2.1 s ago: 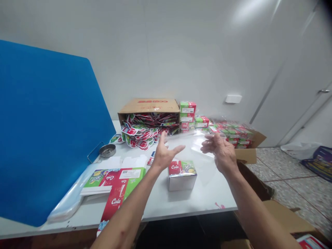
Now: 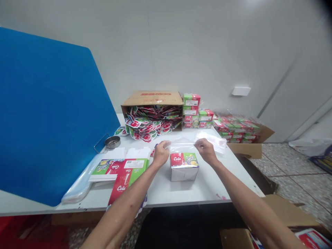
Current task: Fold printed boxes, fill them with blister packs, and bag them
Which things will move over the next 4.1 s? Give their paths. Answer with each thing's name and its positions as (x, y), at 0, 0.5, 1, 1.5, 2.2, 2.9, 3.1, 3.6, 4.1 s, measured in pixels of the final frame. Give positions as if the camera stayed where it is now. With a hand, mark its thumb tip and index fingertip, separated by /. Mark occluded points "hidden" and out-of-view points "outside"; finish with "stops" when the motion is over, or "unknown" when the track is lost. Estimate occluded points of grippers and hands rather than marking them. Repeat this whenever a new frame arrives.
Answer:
clear plastic bag: (183, 146) (184, 156) (184, 162) (184, 164) (184, 154) (184, 157) (183, 156) (188, 150) (190, 147)
left hand: (168, 150)/(172, 143) (168, 157)/(172, 153) (165, 171)/(171, 166) (167, 170)/(169, 164) (176, 158)/(167, 153) (184, 180)/(171, 164) (180, 173)/(171, 156) (184, 150)/(173, 130) (176, 136)/(176, 138)
right hand: (196, 145)/(196, 146) (202, 160)/(199, 158) (205, 172)/(201, 169) (207, 169)/(205, 167) (197, 150)/(198, 152) (197, 154)/(198, 156) (198, 155)/(198, 157) (209, 147)/(210, 149) (212, 142)/(212, 145)

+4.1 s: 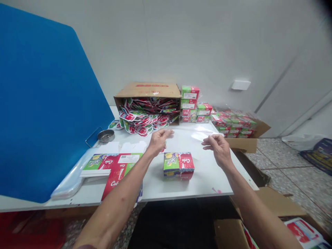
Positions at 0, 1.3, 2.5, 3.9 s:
clear plastic bag: (187, 142) (178, 151) (179, 163) (178, 164)
left hand: (172, 131)/(173, 133) (165, 149)/(167, 141) (161, 166)/(163, 160) (162, 174)/(161, 174)
right hand: (210, 137)/(210, 140) (191, 149)/(193, 146) (199, 174)/(197, 172) (196, 173)/(200, 178)

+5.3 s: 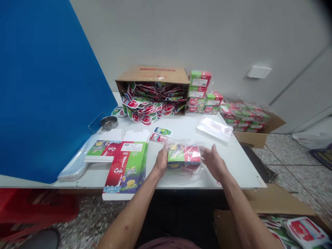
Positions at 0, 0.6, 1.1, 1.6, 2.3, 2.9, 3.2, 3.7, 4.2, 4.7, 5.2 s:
left hand: (168, 144)/(176, 147) (169, 147)/(172, 147) (167, 150)/(175, 150) (171, 149)/(173, 148) (184, 172)/(176, 147) (171, 138)/(172, 136) (154, 139)/(163, 133) (182, 171)/(173, 140) (179, 175)/(173, 145) (183, 168)/(177, 146) (184, 168)/(177, 144)
right hand: (213, 145)/(197, 148) (212, 149)/(196, 144) (211, 153)/(192, 148) (199, 161)/(201, 146) (195, 173)/(194, 149) (210, 138)/(209, 138) (238, 140)/(220, 135) (201, 169)/(203, 140) (200, 170)/(198, 147) (203, 169)/(202, 169) (204, 166)/(204, 169)

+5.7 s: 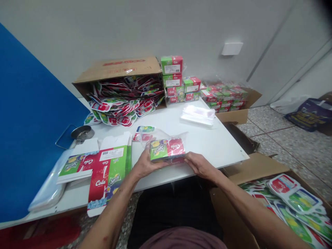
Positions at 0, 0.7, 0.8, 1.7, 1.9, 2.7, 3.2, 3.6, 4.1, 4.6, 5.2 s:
red and green Cola/Sprite box: (167, 151) (165, 151) (166, 151) (167, 164) (164, 154) (165, 154) (165, 153) (165, 153) (165, 154) (171, 151) (168, 146)
clear plastic bag: (167, 147) (165, 147) (166, 147) (166, 161) (162, 151) (165, 153) (165, 152) (165, 153) (165, 158) (171, 154) (168, 148)
left hand: (168, 164)/(156, 139) (165, 162)/(155, 139) (165, 163)/(155, 141) (163, 177)/(153, 152) (164, 170)/(153, 147) (162, 169)/(152, 147) (161, 170)/(147, 145) (163, 169)/(151, 148) (163, 167)/(157, 153) (162, 157)/(167, 154) (161, 145)/(158, 161)
right hand: (187, 161)/(187, 165) (188, 146)/(185, 150) (185, 145)/(184, 153) (183, 149)/(185, 155) (180, 148)/(182, 153) (175, 166)/(171, 139) (177, 167)/(173, 137) (174, 165)/(170, 145) (172, 164)/(168, 148) (176, 143)/(173, 151) (174, 141)/(183, 150)

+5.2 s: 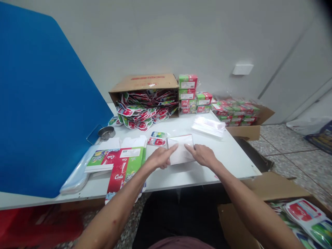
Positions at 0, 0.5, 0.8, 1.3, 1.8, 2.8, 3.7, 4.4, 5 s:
red and green Cola/Sprite box: (181, 149) (181, 158) (182, 162) (179, 158) stops
clear plastic bag: (181, 151) (181, 159) (181, 159) (180, 157) (180, 151) (177, 149) (171, 158) (171, 156) (173, 157)
left hand: (176, 147)/(171, 161) (180, 175)/(170, 173) (169, 168)/(167, 173) (163, 150)/(162, 158) (160, 141)/(160, 143) (156, 131)/(161, 131) (157, 140)/(164, 136) (158, 138)/(164, 134) (163, 141)/(168, 137)
right hand: (187, 145)/(194, 155) (188, 168)/(193, 163) (195, 168)/(193, 163) (198, 141)/(200, 148) (201, 140)/(196, 145) (201, 129)/(199, 129) (162, 139)/(159, 141) (166, 140)/(160, 139) (164, 136)/(164, 139)

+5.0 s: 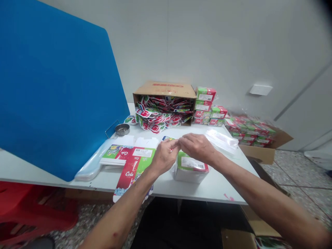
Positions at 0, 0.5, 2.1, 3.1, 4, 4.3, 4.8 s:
clear plastic bag: (190, 163) (189, 163) (191, 158) (193, 160) (194, 166) (196, 167) (192, 168)
left hand: (182, 146)/(187, 144) (179, 144)/(178, 141) (173, 142)/(174, 141) (175, 146)/(175, 145) (168, 152)/(173, 155) (177, 164)/(172, 166) (176, 171)/(173, 169)
right hand: (183, 142)/(182, 145) (184, 145)/(180, 144) (231, 229)/(228, 229) (216, 211)/(213, 206) (223, 172)/(218, 169) (226, 175)/(219, 177) (211, 174)/(212, 173)

